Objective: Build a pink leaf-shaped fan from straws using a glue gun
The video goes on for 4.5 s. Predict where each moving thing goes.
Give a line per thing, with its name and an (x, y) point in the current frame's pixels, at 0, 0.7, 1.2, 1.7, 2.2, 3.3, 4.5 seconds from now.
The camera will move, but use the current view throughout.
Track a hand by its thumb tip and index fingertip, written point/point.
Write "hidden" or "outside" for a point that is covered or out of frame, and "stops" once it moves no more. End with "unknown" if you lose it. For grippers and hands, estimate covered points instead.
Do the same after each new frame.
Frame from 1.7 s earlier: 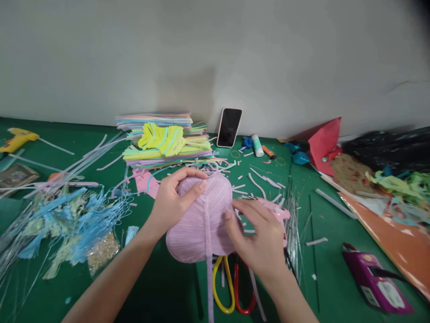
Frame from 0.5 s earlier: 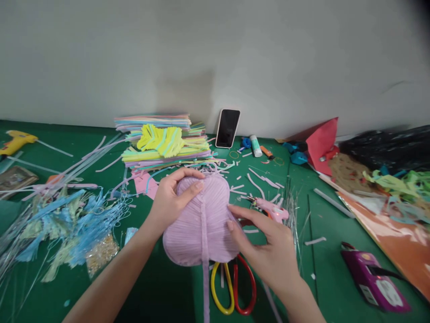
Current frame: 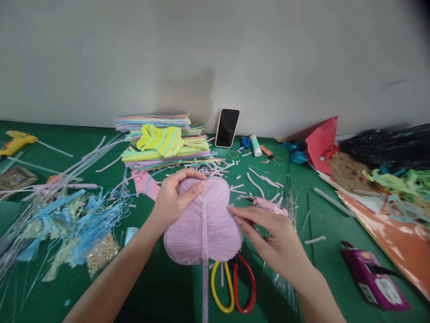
pink leaf-shaped fan: (204, 223) (208, 221) (199, 230) (193, 248) (190, 248) stops
left hand: (205, 184)/(205, 181) (190, 171)/(201, 183) (179, 189)/(188, 184) (196, 206)/(194, 210) (203, 207)/(194, 214) (206, 213)/(195, 216) (203, 206)/(194, 210)
right hand: (240, 219)/(225, 211) (228, 219)/(226, 209) (222, 227)/(220, 216) (214, 242)/(212, 230) (211, 243)/(209, 231) (207, 244)/(204, 232) (206, 241)/(204, 229)

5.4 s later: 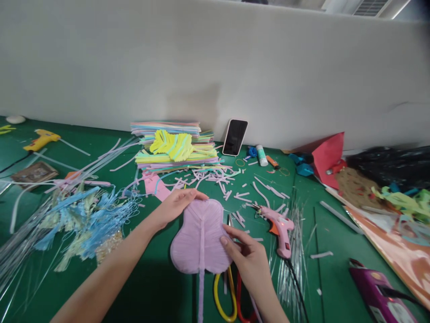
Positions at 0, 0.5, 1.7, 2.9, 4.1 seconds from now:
pink leaf-shaped fan: (202, 238) (203, 245) (220, 256) (218, 249) (218, 250)
left hand: (200, 191)/(207, 199) (201, 201)/(206, 208) (232, 220)/(226, 222) stops
right hand: (222, 238)/(221, 228) (222, 244)/(221, 234) (236, 221)/(231, 218) (232, 212)/(233, 215) (233, 206)/(232, 210)

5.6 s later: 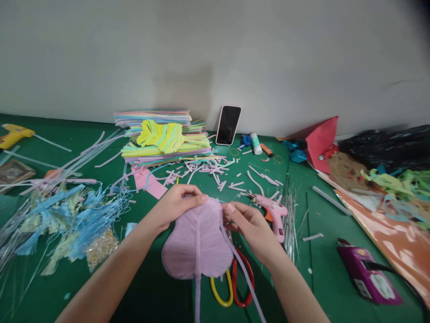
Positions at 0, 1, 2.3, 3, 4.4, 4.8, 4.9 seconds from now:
pink leaf-shaped fan: (199, 241) (194, 275) (190, 282) (189, 279) (195, 252) stops
pink glue gun: (274, 210) (274, 210) (274, 210) (274, 210) hidden (257, 223) (249, 222)
left hand: (211, 199)/(204, 205) (198, 244)/(201, 239) (197, 252)/(196, 248) (196, 250)/(195, 245) (194, 219)/(191, 217) (196, 220)/(192, 222) (196, 218)/(193, 223)
right hand: (225, 208)/(218, 214) (223, 238)/(214, 231) (222, 235)/(211, 241) (220, 223)/(210, 222) unknown

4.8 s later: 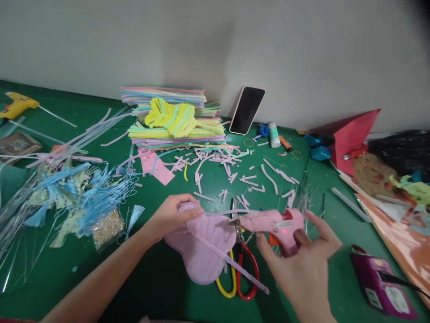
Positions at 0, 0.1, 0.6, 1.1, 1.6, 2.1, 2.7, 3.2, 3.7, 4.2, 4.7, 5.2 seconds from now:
pink leaf-shaped fan: (202, 243) (203, 245) (200, 247) (203, 260) (202, 258) (203, 257) (202, 257) (202, 255) (201, 254) (200, 253) (201, 252) (199, 249)
pink glue gun: (277, 224) (267, 222) (252, 214) (248, 216) (251, 218) (251, 224) (249, 224) (254, 224) (257, 225) (262, 226) (265, 227) (267, 227)
left hand: (204, 211)/(199, 213) (204, 210)/(200, 213) (204, 211)/(201, 215) (208, 219)/(207, 220) (205, 217)/(205, 219) (205, 217)/(205, 221) (204, 219)/(203, 222) (204, 218)/(203, 221) (204, 217)/(203, 221) (204, 217)/(203, 220) (205, 216)/(203, 220) (205, 212)/(201, 217)
right hand: (261, 231)/(303, 211) (254, 229)/(287, 208) (244, 222)/(267, 200) (244, 225)/(259, 200) (254, 223)/(265, 200) (250, 226)/(255, 214) (250, 226)/(252, 214) (254, 228)/(259, 213) (256, 230)/(265, 214) (260, 230)/(272, 214) (265, 232)/(278, 216) (266, 232)/(281, 217)

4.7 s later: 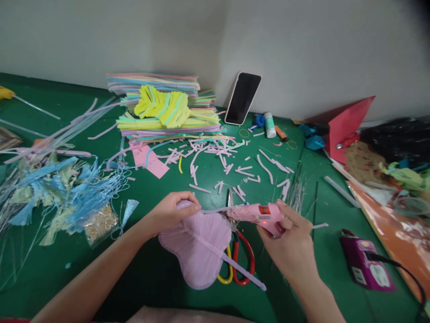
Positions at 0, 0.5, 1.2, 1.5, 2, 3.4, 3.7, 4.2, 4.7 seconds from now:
pink leaf-shaped fan: (197, 242) (195, 240) (195, 237) (194, 237) (194, 235) (192, 232) stops
pink glue gun: (260, 215) (262, 215) (265, 216) (266, 218) (268, 220) (276, 223) (283, 224) (277, 222) (276, 223)
left hand: (201, 207)/(198, 211) (201, 204)/(197, 208) (200, 203)/(196, 208) (199, 203)/(194, 206) (198, 203)/(193, 205) (195, 198)/(190, 202) (193, 198)/(188, 201) stops
right hand: (260, 221)/(272, 205) (261, 220)/(276, 205) (262, 222)/(280, 208) (265, 224)/(280, 209) (267, 227)/(282, 211) (271, 229)/(292, 211) (270, 230)/(287, 246) (269, 228)/(287, 251) (268, 229)/(286, 253)

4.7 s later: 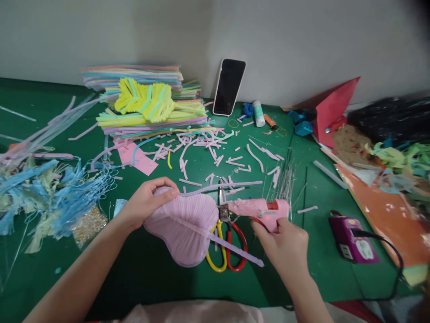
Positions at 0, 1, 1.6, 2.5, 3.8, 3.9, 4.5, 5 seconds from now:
pink leaf-shaped fan: (182, 225) (183, 236) (185, 244) (183, 244) (182, 232) (181, 230) (181, 225) (181, 224)
left hand: (179, 191)/(175, 194) (190, 204)/(189, 192) (193, 209)/(194, 205) (193, 209)/(193, 208) (190, 197)/(189, 198) (189, 196)/(188, 197) (190, 193)/(188, 195) (190, 192)/(188, 193)
right hand: (257, 216)/(274, 237) (233, 207)/(219, 205) (240, 202)/(219, 205) (235, 211)/(226, 211) (231, 222)/(228, 220) (231, 223)/(226, 219) (227, 224)/(224, 222) (226, 224)/(223, 223)

